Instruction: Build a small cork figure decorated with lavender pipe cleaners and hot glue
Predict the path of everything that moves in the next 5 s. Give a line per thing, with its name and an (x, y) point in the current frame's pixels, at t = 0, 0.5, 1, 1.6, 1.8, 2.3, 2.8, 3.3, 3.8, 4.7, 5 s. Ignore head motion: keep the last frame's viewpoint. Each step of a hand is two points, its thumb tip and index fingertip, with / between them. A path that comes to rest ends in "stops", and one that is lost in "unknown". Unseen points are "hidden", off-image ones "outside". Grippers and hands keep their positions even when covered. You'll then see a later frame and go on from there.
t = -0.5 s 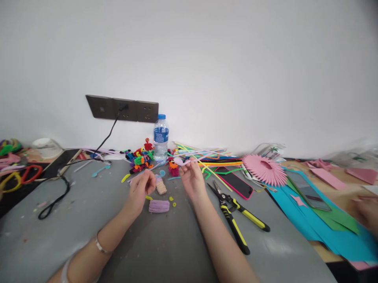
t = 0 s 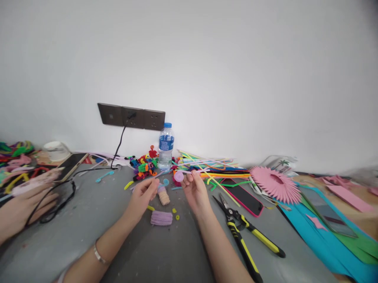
lavender pipe cleaner with spiral end: (179, 176) (176, 177) (178, 175) (177, 175) (175, 177) (178, 176) (166, 181) (160, 180) (160, 181) (162, 182) (162, 183)
left hand: (158, 179)/(151, 194) (152, 173)/(149, 185) (134, 167)/(133, 175) (153, 176)/(149, 185) (152, 173)/(150, 179) (155, 179)/(156, 182) (165, 183)/(162, 183) (159, 179)/(158, 186) (159, 180)/(155, 192) (161, 181)/(157, 194) (162, 182)/(158, 194)
right hand: (194, 171)/(194, 178) (191, 172)/(192, 179) (192, 172)/(193, 176) (191, 171)/(190, 175) (190, 172)/(189, 176) (192, 171)/(193, 175) (180, 178)/(181, 182) (167, 187)/(173, 191) (163, 190)/(168, 195) (167, 187)/(169, 187) (168, 186)/(170, 188)

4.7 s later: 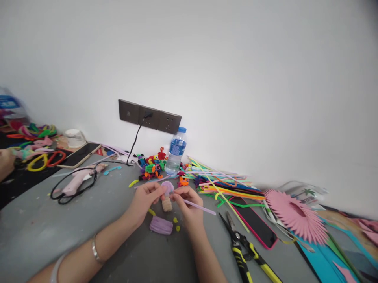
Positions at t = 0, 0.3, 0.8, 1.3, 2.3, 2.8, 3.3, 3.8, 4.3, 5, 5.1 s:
lavender pipe cleaner with spiral end: (168, 188) (168, 189) (169, 189) (170, 189) (171, 190) (172, 190) (179, 192) (187, 187) (181, 184) (169, 190) (169, 190)
lavender pipe cleaner cylinder bundle: (161, 226) (161, 226) (161, 226) (161, 226) (161, 226) (161, 226) (161, 226) (162, 227) (168, 195) (162, 187) (162, 187)
left hand: (168, 187)/(161, 199) (169, 188)/(163, 200) (172, 190)/(164, 202) (172, 191)/(166, 199) (174, 194)/(167, 201) (174, 194)/(167, 203) (177, 203)/(172, 199) (162, 236)/(164, 227) (172, 201)/(172, 191) (167, 193)/(165, 185) (167, 192)/(165, 185)
right hand: (173, 194)/(174, 194) (174, 193)/(175, 195) (175, 192)/(176, 196) (176, 194)/(177, 193) (175, 193)/(179, 197) (176, 191)/(179, 189) (190, 185)/(187, 186) (196, 185)/(200, 184) (191, 188)/(195, 183) (176, 195)/(179, 186) (175, 195)/(178, 187)

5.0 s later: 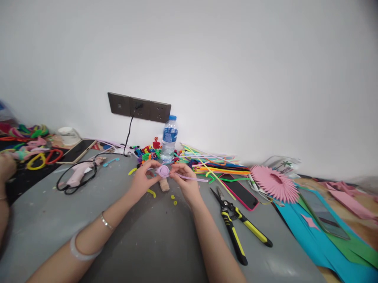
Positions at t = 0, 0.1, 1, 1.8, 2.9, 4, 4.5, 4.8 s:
lavender pipe cleaner with spiral end: (164, 171) (164, 171) (170, 170) (172, 174) (170, 186) (169, 178) (169, 180) (167, 177)
lavender pipe cleaner cylinder bundle: (158, 171) (158, 170) (160, 174) (156, 178) (157, 180) (154, 174) stops
left hand: (163, 174)/(161, 169) (163, 174)/(161, 169) (168, 181)/(162, 171) (157, 167)/(165, 179) (173, 185)/(168, 187) (168, 177)/(163, 179) (169, 178)/(164, 180) (167, 173)/(162, 178)
right hand: (170, 175)/(173, 167) (170, 175)/(172, 168) (179, 172)/(182, 166) (182, 173)/(183, 167) (177, 176)/(171, 168) (175, 173)/(175, 173) stops

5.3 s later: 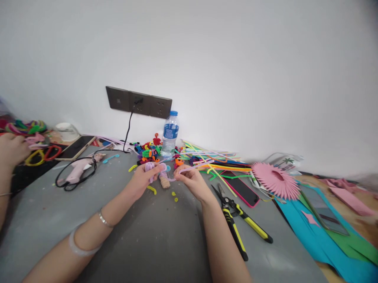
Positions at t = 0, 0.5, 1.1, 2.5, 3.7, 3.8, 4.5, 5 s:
lavender pipe cleaner with spiral end: (167, 174) (165, 173) (165, 181) (177, 196) (165, 164) stops
lavender pipe cleaner cylinder bundle: (150, 167) (147, 166) (142, 164) (161, 187) (147, 166) (148, 167) stops
left hand: (164, 165)/(161, 170) (160, 162)/(160, 165) (156, 159)/(155, 163) (176, 200)/(173, 200) (164, 165)/(159, 168) (165, 166)/(160, 169) (166, 168)/(162, 171) (166, 169)/(162, 173)
right hand: (175, 176)/(176, 177) (175, 174)/(177, 175) (169, 182)/(171, 183) (175, 176)/(175, 176) (171, 169)/(171, 170) (169, 170)/(170, 172) stops

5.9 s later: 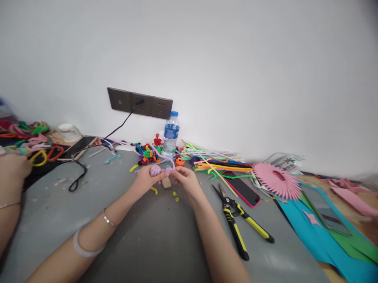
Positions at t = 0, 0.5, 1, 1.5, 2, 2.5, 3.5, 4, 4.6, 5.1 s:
lavender pipe cleaner with spiral end: (169, 170) (176, 168) (173, 182) (175, 172) (172, 169) (169, 168) (172, 166) (165, 173) (162, 175) (165, 175)
left hand: (170, 173)/(161, 178) (162, 169)/(156, 173) (165, 174)/(166, 169) (168, 177)/(166, 179) (170, 175)/(168, 177) (169, 173)/(166, 178) (171, 176)/(164, 180) (160, 175)/(166, 173) stops
right hand: (170, 171)/(171, 175) (177, 168)/(178, 173) (173, 183)/(177, 187) (176, 173)/(179, 177) (173, 169)/(175, 173) (170, 168)/(171, 173) (173, 166)/(174, 170) (167, 172)/(169, 177) (163, 174)/(166, 179) (166, 173)/(168, 178)

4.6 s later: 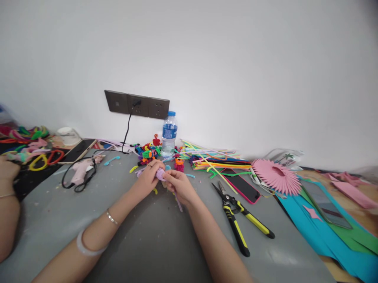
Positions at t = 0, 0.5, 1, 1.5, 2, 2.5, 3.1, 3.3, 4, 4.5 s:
lavender pipe cleaner with spiral end: (161, 175) (164, 174) (175, 165) (175, 165) (170, 170) (168, 170) (167, 171) stops
lavender pipe cleaner cylinder bundle: (157, 175) (158, 174) (165, 186) (167, 201) (161, 208) stops
left hand: (159, 174)/(164, 173) (157, 174)/(165, 171) (172, 190)/(170, 186) (174, 216)/(173, 200) (164, 167)/(165, 170) (166, 169)/(164, 173) (168, 171)/(165, 174) (168, 171)/(165, 172) (166, 171)/(163, 175) (165, 169)/(162, 170)
right hand: (162, 174)/(165, 179) (165, 173)/(168, 177) (176, 165)/(178, 169) (177, 165)/(179, 169) (171, 168)/(173, 172) (169, 169)/(171, 174) (167, 171)/(169, 175) (167, 171)/(169, 176) (166, 175)/(167, 173) (180, 172)/(176, 174)

